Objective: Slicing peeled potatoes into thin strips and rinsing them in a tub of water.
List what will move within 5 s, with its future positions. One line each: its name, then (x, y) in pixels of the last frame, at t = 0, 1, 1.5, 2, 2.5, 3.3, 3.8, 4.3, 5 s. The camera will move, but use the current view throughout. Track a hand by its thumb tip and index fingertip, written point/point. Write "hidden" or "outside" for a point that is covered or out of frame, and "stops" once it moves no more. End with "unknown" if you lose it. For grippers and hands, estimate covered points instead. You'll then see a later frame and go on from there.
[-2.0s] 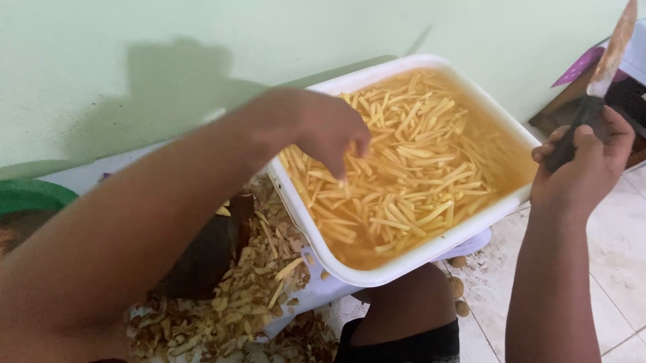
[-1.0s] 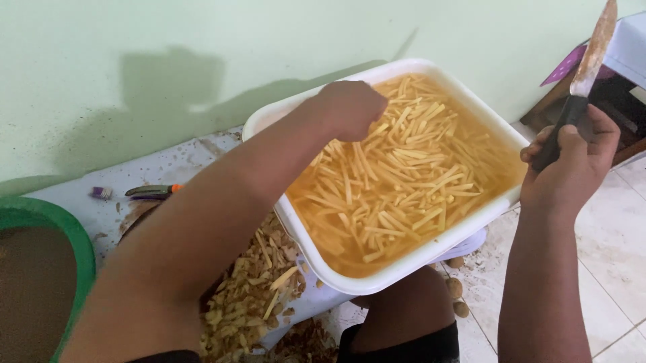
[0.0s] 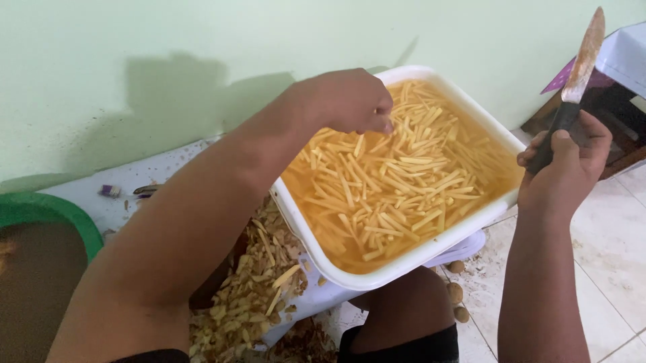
black-handled kitchen knife: (571, 94) (548, 101) (415, 174) (213, 284) (201, 276) (198, 275) (191, 260) (198, 265) (195, 258)
peeled potato slice (cut into strips): hidden (178, 224) (177, 239) (159, 252) (157, 258) (164, 253) (164, 252) (161, 252) (158, 256)
left hand: (387, 129)/(368, 128) (200, 197)/(226, 184) (162, 233)/(164, 232) (177, 279)/(150, 254) (174, 275)/(154, 252) (172, 272)/(154, 245) (171, 269)/(153, 244) (171, 269)/(152, 252) (176, 264)/(155, 254)
right hand: (562, 139)/(581, 114) (545, 131)/(534, 130) (533, 118)/(517, 125) (252, 334)/(231, 286) (230, 319)/(218, 273) (221, 328)/(210, 273) (220, 304)/(205, 259) (225, 308)/(214, 264) (221, 295)/(210, 253)

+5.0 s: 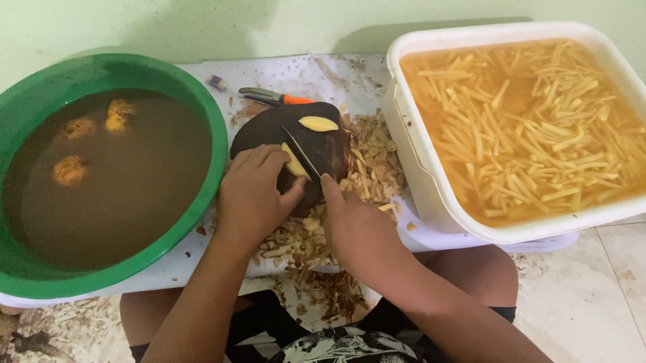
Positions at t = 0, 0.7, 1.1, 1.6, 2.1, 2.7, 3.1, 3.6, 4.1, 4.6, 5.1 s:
black-handled kitchen knife: (318, 174) (313, 179) (324, 192) (320, 186) (317, 189) (319, 185) (317, 191) (310, 178) (327, 171) (327, 187) (328, 184)
left hand: (301, 176)/(287, 160) (298, 176)/(287, 160) (289, 178)/(282, 158) (289, 178)/(282, 161) (285, 177)/(281, 160) (291, 172)/(288, 160) stops
right hand: (337, 215)/(331, 174) (333, 222)/(326, 183) (340, 239)/(338, 195) (337, 233)/(337, 192) (333, 235)/(329, 192) (334, 216)/(331, 181) (336, 225)/(333, 192) (328, 217)/(322, 182) (344, 206)/(340, 179) (345, 221)/(340, 184) (345, 215)/(341, 183)

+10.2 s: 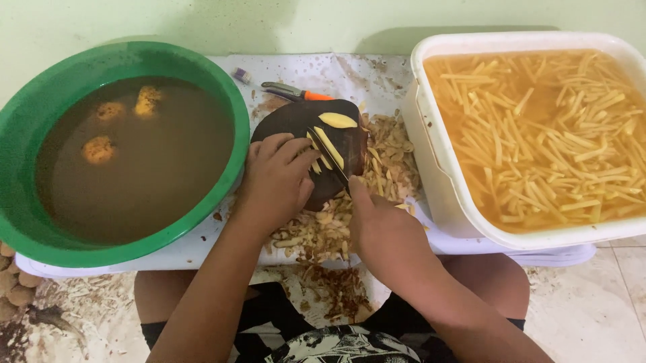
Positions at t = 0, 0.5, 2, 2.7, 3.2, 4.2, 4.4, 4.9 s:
black-handled kitchen knife: (343, 176) (341, 169) (342, 168) (340, 174) (352, 182) (356, 178) (430, 172) (567, 179)
peeled potato slice (cut into strips): (324, 150) (317, 156) (324, 152) (319, 160) (313, 162) (326, 149) (404, 130) (488, 142)
left hand: (305, 174)/(319, 154) (302, 173)/(321, 154) (305, 174)/(324, 155) (304, 158)/(314, 158) (287, 179)/(299, 162) (315, 154)/(332, 152) (396, 131)/(413, 132) (469, 136)/(485, 134)
right hand: (361, 219)/(355, 183) (356, 194)/(355, 175) (360, 204)/(350, 165) (358, 209)/(355, 184) (372, 198)/(369, 190) (385, 197)/(366, 189) (457, 207)/(433, 191) (598, 227)/(588, 195)

